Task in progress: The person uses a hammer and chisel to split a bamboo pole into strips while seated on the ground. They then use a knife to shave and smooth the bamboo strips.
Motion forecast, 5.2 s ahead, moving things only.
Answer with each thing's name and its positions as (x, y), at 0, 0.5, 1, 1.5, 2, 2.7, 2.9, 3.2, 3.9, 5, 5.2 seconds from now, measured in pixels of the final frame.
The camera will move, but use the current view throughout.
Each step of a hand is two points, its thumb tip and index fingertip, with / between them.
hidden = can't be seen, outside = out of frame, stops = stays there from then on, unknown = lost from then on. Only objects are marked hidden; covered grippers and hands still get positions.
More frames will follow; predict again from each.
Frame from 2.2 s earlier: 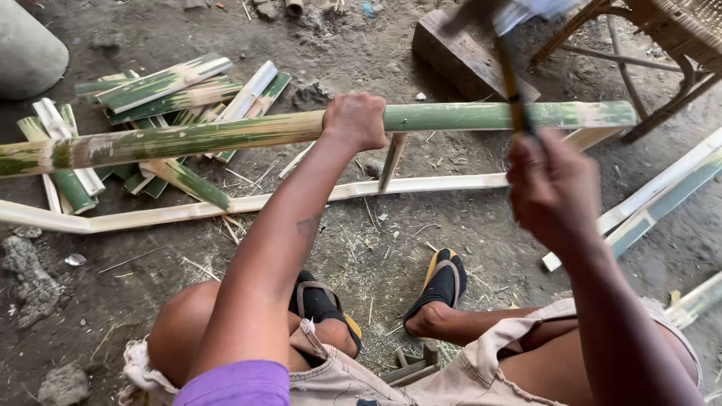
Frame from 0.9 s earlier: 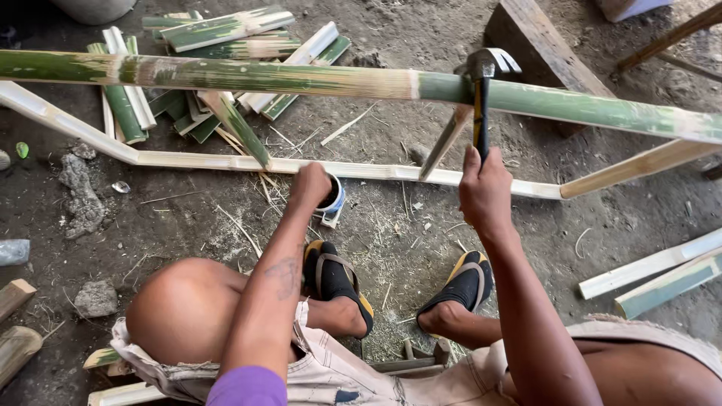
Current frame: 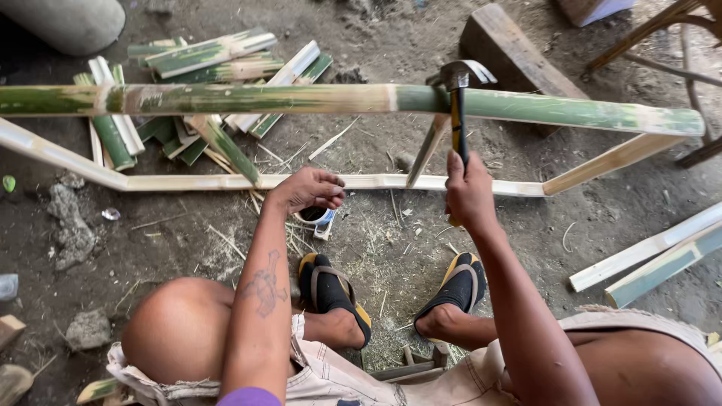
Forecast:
claw hammer with yellow and black handle: (458, 126) (489, 132) (510, 147) (497, 125) (522, 111) (596, 64) (506, 122) (494, 134) (557, 89) (365, 78) (330, 69)
ladder-like bamboo frame: (322, 98) (338, 111) (339, 113) (337, 113) (337, 113) (329, 113) (329, 115) (327, 116) (324, 112) (321, 95) (318, 74)
small nail: hidden (450, 89) (451, 104) (449, 104) (449, 105) (443, 115) (443, 115) (443, 115) (443, 115) hidden hidden
left hand: (340, 187)/(344, 185) (449, 81)/(450, 83) (447, 104)/(448, 109) (449, 112)/(448, 113) (447, 110)/(445, 111) (433, 136)/(408, 115) (434, 138)/(407, 121) (434, 144)/(406, 121) (437, 140)/(409, 112) (335, 168)/(319, 157) (337, 225)/(325, 224)
right hand: (452, 156)/(454, 173) (491, 156)/(479, 175) (510, 176)/(501, 196) (500, 170)/(506, 194) (529, 156)/(529, 176) (554, 146)/(541, 165) (523, 157)/(527, 176) (503, 178)/(511, 191) (552, 145)/(535, 163) (345, 101)/(355, 92) (332, 93)/(344, 70)

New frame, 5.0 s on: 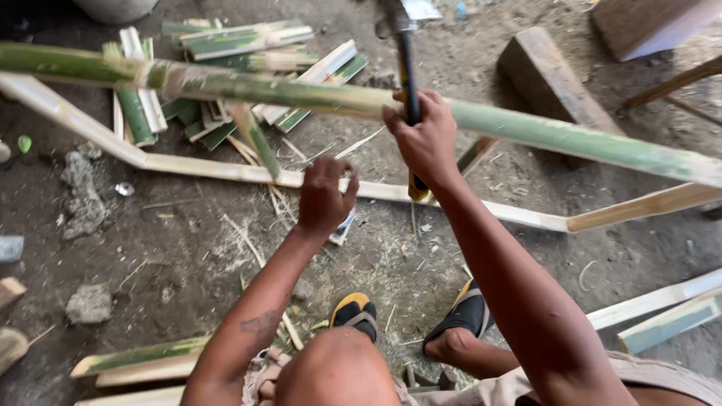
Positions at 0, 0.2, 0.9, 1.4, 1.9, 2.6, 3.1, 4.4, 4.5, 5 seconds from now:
claw hammer with yellow and black handle: (410, 90) (373, 74) (392, 95) (510, 127) (632, 142) (497, 109) (416, 103) (440, 100) (445, 99) (554, 117)
ladder-like bamboo frame: (361, 101) (356, 77) (369, 124) (486, 157) (590, 172) (619, 171) (589, 148) (585, 143) (589, 144) (644, 162)
small blue and white cup of nails: hidden (334, 208) (283, 234) (286, 239) stops
left hand: (361, 175)/(346, 162) (350, 230)/(339, 227) (308, 235)/(303, 236) (363, 155)/(357, 144) (475, 170)/(461, 172) (467, 185)/(467, 169) (295, 220)/(294, 220) (289, 227)/(288, 233) (297, 213)/(292, 214) (494, 87)/(506, 87)
right hand: (385, 111)/(396, 103) (371, 99)/(386, 77) (379, 118)/(397, 128) (497, 155)/(512, 160) (604, 155)/(614, 157) (486, 139)/(491, 136) (415, 135)/(428, 92) (424, 131)/(438, 89) (427, 128)/(442, 94) (519, 133)/(524, 121)

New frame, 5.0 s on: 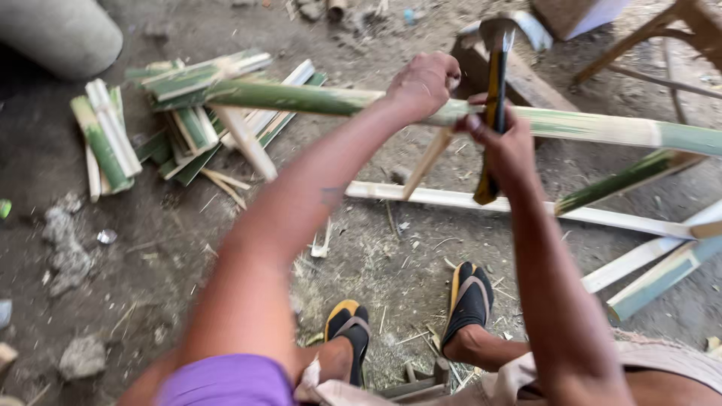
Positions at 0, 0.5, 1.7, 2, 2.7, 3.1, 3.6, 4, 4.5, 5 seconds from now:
claw hammer with yellow and black handle: (495, 99) (457, 190) (439, 177) (451, 192) (515, 223) (532, 160) (543, 133) (512, 160) (470, 224) (471, 207)
ladder-like bamboo frame: (581, 126) (576, 131) stops
small nail: hidden (450, 92) (456, 102) (448, 81) (455, 116) (456, 120) (455, 120) (450, 119) (446, 127) (446, 127)
left hand: (440, 82)/(451, 80) (448, 97)/(445, 100) (447, 108)/(450, 112) (452, 85)/(451, 82) (451, 121)/(454, 123) (451, 134)/(454, 127) (450, 128)/(454, 125) (449, 139)/(455, 114) (438, 150)/(435, 122) (442, 157)/(430, 129)
right hand: (467, 119)/(470, 108) (444, 171)/(449, 165) (443, 151)/(431, 154) (440, 173)/(446, 175) (514, 265)/(515, 231) (531, 218)/(522, 220) (540, 189)/(532, 198) (518, 197)/(522, 215) (479, 241)/(464, 255) (479, 212)/(460, 224)

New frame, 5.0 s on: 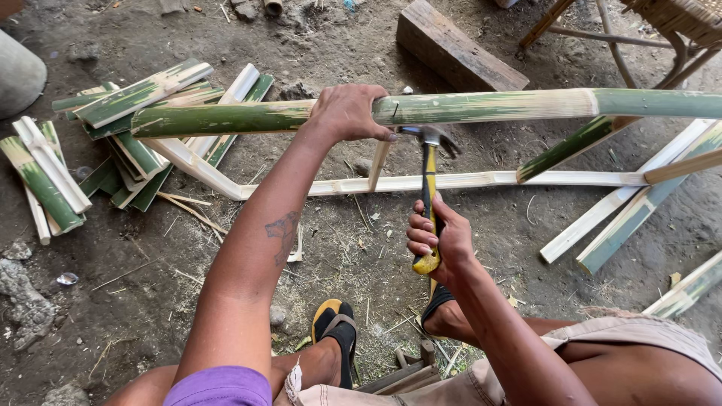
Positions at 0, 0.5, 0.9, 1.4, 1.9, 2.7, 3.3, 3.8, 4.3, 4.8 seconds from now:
claw hammer with yellow and black handle: (430, 189) (437, 196) (456, 142) (440, 139) (436, 139) (456, 146) (461, 124) (429, 138) (302, 120) (306, 119)
ladder-like bamboo frame: (519, 105) (518, 107) (518, 106) (518, 110) (519, 108) (521, 109) (522, 108) (523, 104) (504, 94) (504, 94)
left hand: (396, 144)/(381, 117) (394, 137)/(379, 118) (390, 134)/(379, 118) (396, 143)/(381, 122) (394, 139)/(384, 120) (392, 142)/(389, 116) (390, 141)/(388, 115) (386, 154)/(383, 96) (242, 154)/(230, 125) (260, 264)/(261, 261)
right hand: (438, 193)/(422, 208) (442, 210)/(432, 229) (463, 191)/(465, 203) (449, 179)/(456, 191) (448, 181)/(455, 193) (454, 179)/(456, 193) (471, 180)/(470, 191) (440, 173)/(446, 185) (303, 139)/(320, 153) (309, 151)/(323, 162)

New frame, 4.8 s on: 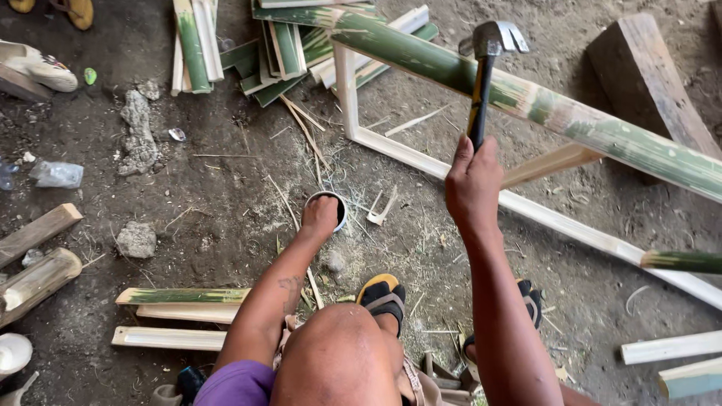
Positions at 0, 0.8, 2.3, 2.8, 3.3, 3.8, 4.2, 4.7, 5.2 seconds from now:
claw hammer with yellow and black handle: (481, 99) (534, 132) outside outside outside outside outside outside (637, 207)
ladder-like bamboo frame: (683, 164) (683, 164) (701, 201) (702, 203) (698, 203) (700, 207) (695, 202) (701, 205) (704, 204)
small nail: hidden (424, 129) (580, 134) (576, 135) (577, 136) (566, 146) (566, 146) hidden hidden
left hand: (333, 209)/(334, 206) (414, 136)/(409, 141) (574, 138)/(572, 136) (573, 140)/(568, 143) (571, 140)/(570, 138) (541, 165)/(521, 125) (547, 174)/(516, 133) (547, 178)/(519, 134) (550, 180)/(514, 137)
right hand: (464, 134)/(468, 150) (527, 153)/(511, 174) (721, 265)/(683, 278) outside/(714, 284) (675, 260)/(654, 270) outside outside outside (616, 252)/(611, 269)

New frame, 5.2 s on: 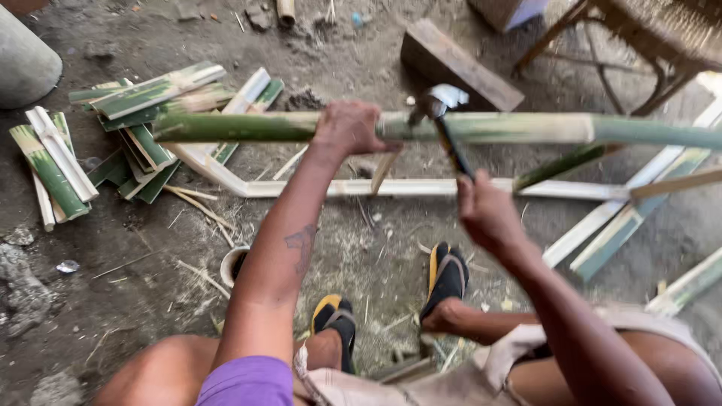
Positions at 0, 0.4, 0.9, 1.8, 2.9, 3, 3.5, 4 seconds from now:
claw hammer with yellow and black handle: (451, 147) (458, 189) (411, 263) stops
ladder-like bamboo frame: (519, 127) (520, 127) (517, 127) (486, 131) outside (383, 4) outside outside
left hand: (403, 155)/(365, 135) (400, 153)/(377, 126) (406, 115)/(404, 122) (224, 156)/(227, 166) (350, 265)/(363, 269) (356, 271)/(369, 276) (379, 221)/(390, 233) (445, 128)/(451, 130)
right hand: (462, 184)/(469, 199) (460, 211)/(466, 216) (398, 238)/(412, 214) (382, 164)/(386, 157) (379, 113)/(369, 110) (371, 119)/(365, 122) (387, 80)/(380, 85) (453, 102)/(450, 96)

